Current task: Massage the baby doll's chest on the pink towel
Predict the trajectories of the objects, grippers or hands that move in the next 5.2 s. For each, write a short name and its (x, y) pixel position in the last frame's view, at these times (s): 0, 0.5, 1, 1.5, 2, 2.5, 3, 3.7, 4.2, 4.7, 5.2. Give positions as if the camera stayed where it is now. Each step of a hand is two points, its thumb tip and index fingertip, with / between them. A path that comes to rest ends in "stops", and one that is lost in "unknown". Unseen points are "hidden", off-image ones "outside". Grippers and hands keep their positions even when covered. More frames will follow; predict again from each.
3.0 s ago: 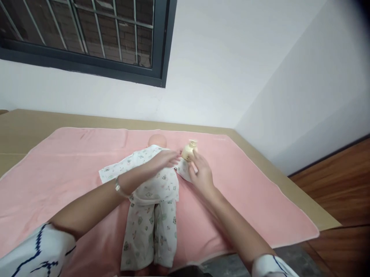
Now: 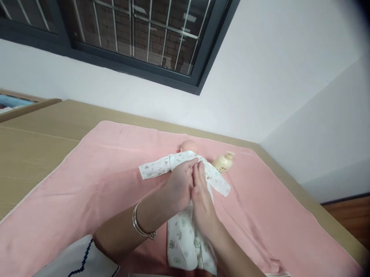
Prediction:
left hand: (195, 158)/(197, 156) (215, 187)/(214, 172) (229, 187)/(227, 175) (186, 155)/(188, 151) (186, 157)/(187, 152) (184, 161)/(185, 153) (188, 165)/(188, 157) (192, 167)/(191, 159) (193, 169)/(195, 162) (192, 167)/(191, 160) (192, 167)/(191, 158)
right hand: (194, 186)/(199, 163) (218, 170)/(218, 156) (236, 197)/(226, 162) (190, 168)/(184, 157) (187, 167)/(183, 158) (189, 169)/(184, 160) (193, 167)/(192, 159) (195, 162)/(194, 156) stops

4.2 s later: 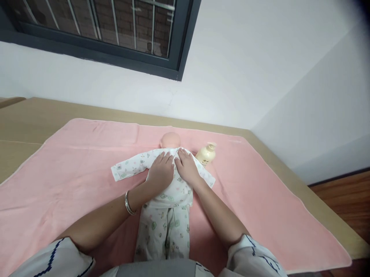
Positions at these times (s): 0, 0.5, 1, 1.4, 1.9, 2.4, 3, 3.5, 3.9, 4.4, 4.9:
left hand: (172, 164)/(175, 156) (171, 163)/(172, 154) (172, 162)/(171, 153) (169, 157)/(169, 150) (167, 154)/(167, 149) (170, 159)/(170, 151) (169, 163)/(171, 154) (172, 161)/(174, 154) (169, 157)/(168, 149) (163, 156)/(163, 148) (163, 156)/(164, 149)

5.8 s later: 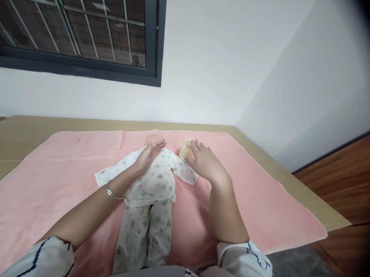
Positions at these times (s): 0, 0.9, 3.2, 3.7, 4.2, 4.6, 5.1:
right hand: (186, 155)/(192, 140) (180, 143)/(184, 139) (109, 224)/(111, 168) (116, 210)/(99, 188) (149, 164)/(139, 143) (155, 158)/(146, 146) (149, 160)/(145, 153)

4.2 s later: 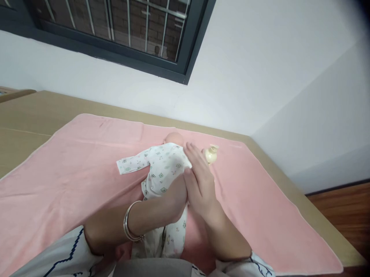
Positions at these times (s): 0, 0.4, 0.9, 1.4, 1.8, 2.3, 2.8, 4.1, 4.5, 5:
left hand: (192, 168)/(200, 161) (169, 148)/(172, 144) (163, 148)/(168, 147) (163, 149)/(167, 148) (163, 149)/(168, 148) (167, 156)/(171, 149) (171, 156)/(169, 148) (170, 155)/(170, 149) (171, 157)/(174, 150) (174, 163)/(178, 155)
right hand: (189, 168)/(183, 146) (183, 160)/(175, 146) (170, 159)/(166, 151) (170, 157)/(171, 149) (169, 161)/(167, 152) (174, 157)/(174, 150) (177, 159)/(175, 158) (177, 153)/(177, 147) (175, 156)/(173, 149) (178, 152)/(177, 148)

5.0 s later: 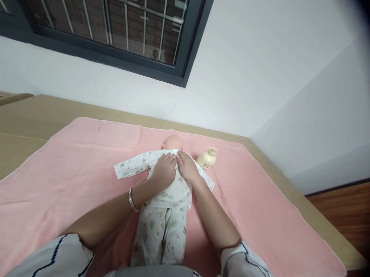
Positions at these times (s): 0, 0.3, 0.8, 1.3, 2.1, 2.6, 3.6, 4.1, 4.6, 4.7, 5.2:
left hand: (173, 166)/(177, 158) (169, 157)/(170, 152) (168, 155)/(171, 152) (170, 161)/(171, 153) (168, 160)/(167, 152) (166, 160)/(165, 152) (197, 135)/(205, 141) (181, 143)/(199, 146) unknown
right hand: (177, 155)/(176, 151) (173, 159)/(170, 161) (173, 159)/(172, 161) (175, 156)/(175, 151) (174, 159)/(174, 151) (171, 161)/(170, 153) (209, 152)/(207, 144) (189, 153)/(188, 141) (172, 201)/(181, 164) (176, 201)/(186, 163) (154, 221)/(183, 175)

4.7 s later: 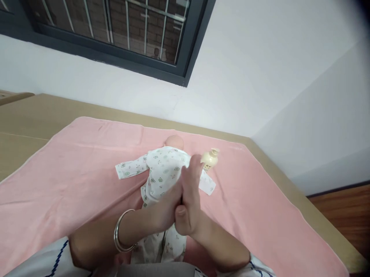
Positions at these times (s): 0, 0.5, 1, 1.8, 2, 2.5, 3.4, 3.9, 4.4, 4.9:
left hand: (189, 178)/(206, 169) (173, 169)/(194, 149) (186, 179)/(207, 165) (164, 155)/(168, 149) (164, 155)/(168, 150) (164, 155)/(168, 151) (171, 166)/(173, 157) (173, 164)/(173, 155) (171, 159)/(171, 152) (171, 159)/(172, 153)
right hand: (179, 204)/(189, 166) (156, 224)/(186, 179) (186, 183)/(202, 154) (173, 160)/(169, 152) (172, 162)/(173, 153) (172, 166)/(172, 155) (182, 158)/(183, 154) (179, 158)/(179, 152) (178, 159)/(178, 153) (177, 162)/(176, 157)

